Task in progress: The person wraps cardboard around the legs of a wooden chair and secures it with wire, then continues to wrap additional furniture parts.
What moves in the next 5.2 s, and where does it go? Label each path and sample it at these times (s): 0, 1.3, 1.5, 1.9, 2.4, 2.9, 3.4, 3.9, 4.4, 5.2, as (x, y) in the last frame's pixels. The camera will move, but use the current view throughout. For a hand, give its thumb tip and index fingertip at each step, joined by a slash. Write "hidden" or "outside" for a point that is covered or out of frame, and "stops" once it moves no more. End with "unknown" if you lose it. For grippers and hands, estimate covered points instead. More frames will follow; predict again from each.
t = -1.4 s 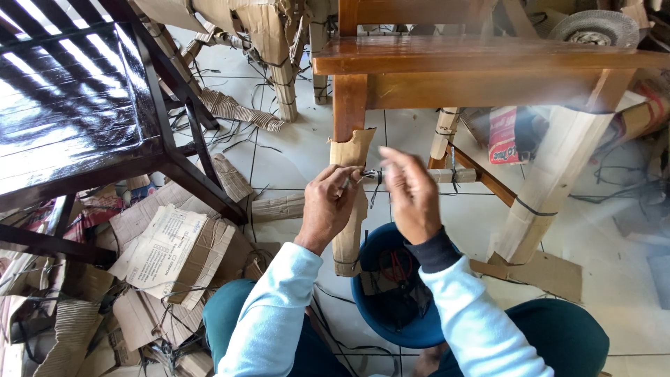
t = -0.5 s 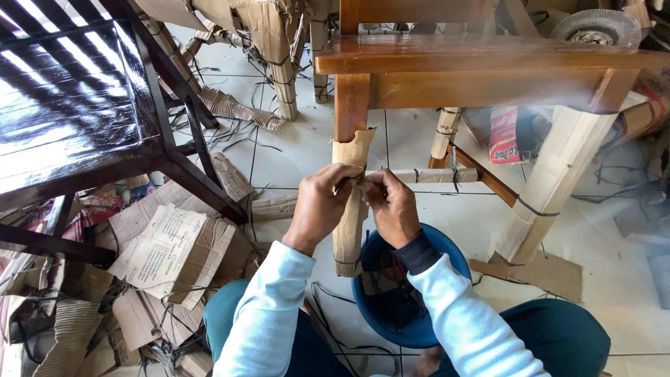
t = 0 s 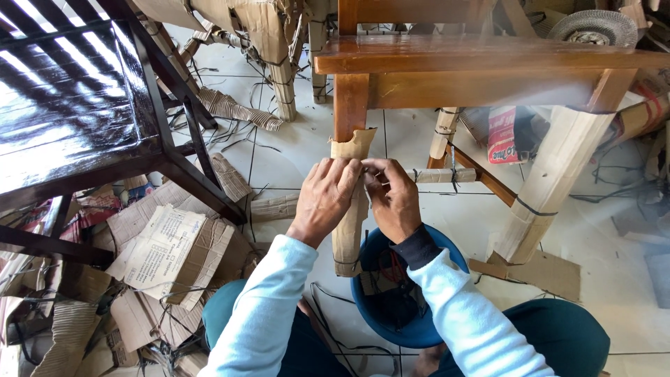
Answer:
black tie string: (362, 168) (348, 165) (338, 168) (339, 163) (338, 156) (343, 164) (309, 159) (340, 162) stops
left hand: (350, 170)/(360, 163) (324, 165)/(319, 175) (329, 165)/(325, 176) (321, 154)/(324, 169) (333, 151)/(331, 162) (339, 159)/(339, 163) (324, 162)/(314, 149) (336, 160)/(325, 146) (337, 165)/(338, 161) (331, 160)/(332, 162)
right hand: (368, 171)/(364, 161) (371, 166)/(375, 177) (344, 169)/(340, 186) (361, 156)/(356, 173) (342, 159)/(348, 173) (367, 162)/(367, 185) (309, 154)/(315, 165) (357, 158)/(353, 177) (362, 133)/(352, 126) (348, 162)/(347, 163)

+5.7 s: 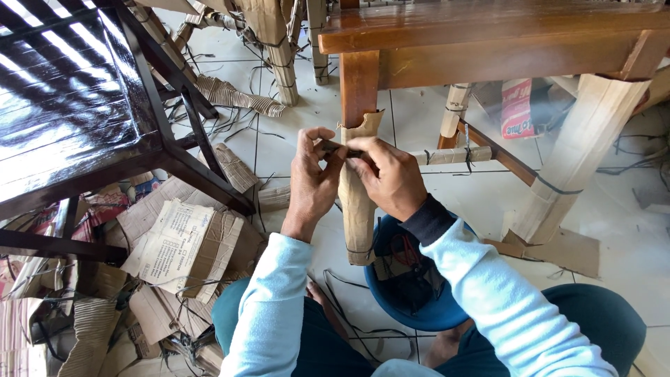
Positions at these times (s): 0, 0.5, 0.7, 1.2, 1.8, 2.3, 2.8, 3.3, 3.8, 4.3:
left hand: (342, 149)/(331, 134) (346, 151)/(317, 125) (348, 150)/(315, 126) (340, 148)/(313, 124) (340, 160)/(310, 123) (343, 161)/(314, 125) (337, 157)/(340, 158) (345, 160)/(349, 162) stops
right hand: (349, 154)/(347, 145) (355, 155)/(357, 159) (356, 156)/(357, 161) (348, 153)/(346, 150) (349, 149)/(347, 147) (348, 153)/(341, 148) (350, 152)/(351, 156) (348, 154)/(353, 159) (349, 155)/(353, 159) (352, 156)/(364, 159)

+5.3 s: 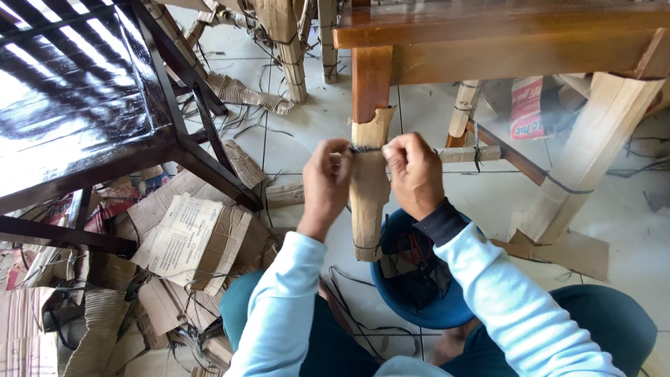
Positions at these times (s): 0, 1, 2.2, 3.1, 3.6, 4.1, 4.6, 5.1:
cardboard leg wrap: (368, 191) (368, 168) (372, 169) (365, 169) (364, 170) (367, 177) stops
left hand: (349, 152)/(348, 143) (393, 172)/(363, 158) (390, 176)/(356, 161) (371, 196)/(355, 183) (383, 194)/(359, 178) (383, 191)/(358, 180) (391, 194)/(359, 178) (387, 194)/(354, 173)
right hand: (388, 145)/(393, 152) (369, 201)/(365, 174) (381, 136)/(391, 117) (356, 173)/(386, 143) (350, 177)/(377, 137) (362, 188)/(371, 165) (383, 194)/(379, 184) (395, 272)/(401, 259)

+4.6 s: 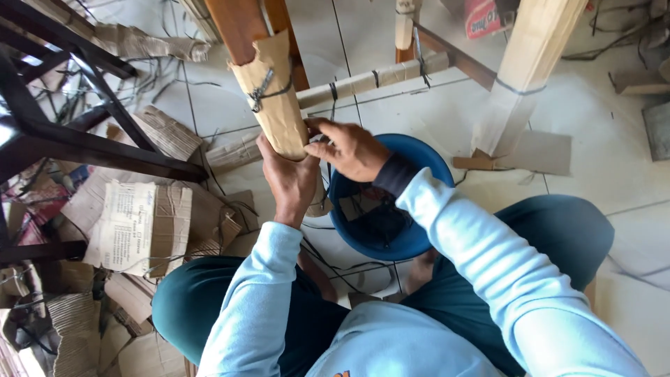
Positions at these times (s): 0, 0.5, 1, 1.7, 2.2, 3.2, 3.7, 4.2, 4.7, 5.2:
black tie string: hidden hidden (374, 202) (424, 168) (369, 157) (423, 88) (309, 120) (320, 126) (297, 166) (296, 155)
left hand: (318, 141)/(280, 130) (315, 142)/(273, 124) (317, 142)/(276, 124) (373, 172)/(350, 132) (360, 154)/(374, 154) (224, 123)/(235, 122) (273, 123)/(284, 126) (232, 138)/(255, 141) (288, 153)/(306, 161) (298, 154)/(312, 165)
right hand: (303, 145)/(300, 133) (359, 214)/(365, 199) (372, 202)/(375, 210) (433, 154)/(417, 164) (380, 175)/(365, 141) (429, 99)/(423, 99) (301, 122)/(297, 127) (329, 123)/(336, 137) (310, 195)/(309, 202) (308, 156)/(305, 146)

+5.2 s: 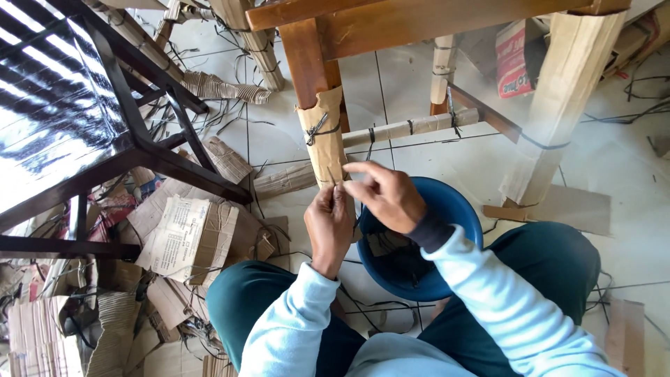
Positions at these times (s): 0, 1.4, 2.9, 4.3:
left hand: (338, 182)/(349, 193) (330, 184)/(331, 181) (331, 185)/(333, 184) (338, 184)/(342, 183)
right hand: (347, 183)/(345, 176) (360, 193)/(351, 181) (357, 166)/(360, 180) (372, 146)/(371, 161)

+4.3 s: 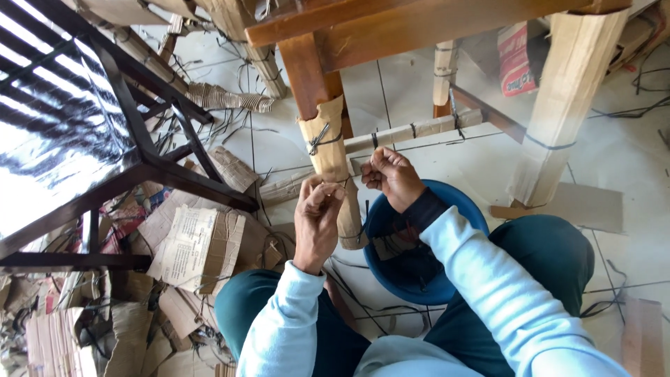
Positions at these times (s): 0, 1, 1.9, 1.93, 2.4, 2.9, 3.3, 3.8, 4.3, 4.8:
brown wooden chair: (424, 26) (424, 26) (424, 26) (424, 26) (424, 26) (424, 26) (424, 26) (424, 26) (424, 26) (424, 12)
black tie string: (348, 178) (378, 173) (360, 175) (360, 176) (361, 178) (358, 174) (356, 175) (357, 173) (378, 170) (398, 213)
left hand: (341, 191)/(345, 190) (358, 181)/(364, 177) (337, 183)/(326, 170) (339, 183)/(327, 170) (345, 186)/(332, 170) (345, 186)/(326, 171) (344, 185)/(328, 176) (333, 195)/(319, 184) (337, 192)/(308, 176) (355, 187)/(320, 168)
right hand: (374, 150)/(374, 166) (365, 177)/(351, 157) (356, 182)/(353, 179) (356, 182)/(353, 179) (361, 179)/(351, 180) (352, 183)/(348, 180) (356, 178)/(351, 179) (367, 162)/(367, 169) (390, 151)/(389, 149) (568, 87)/(589, 95)

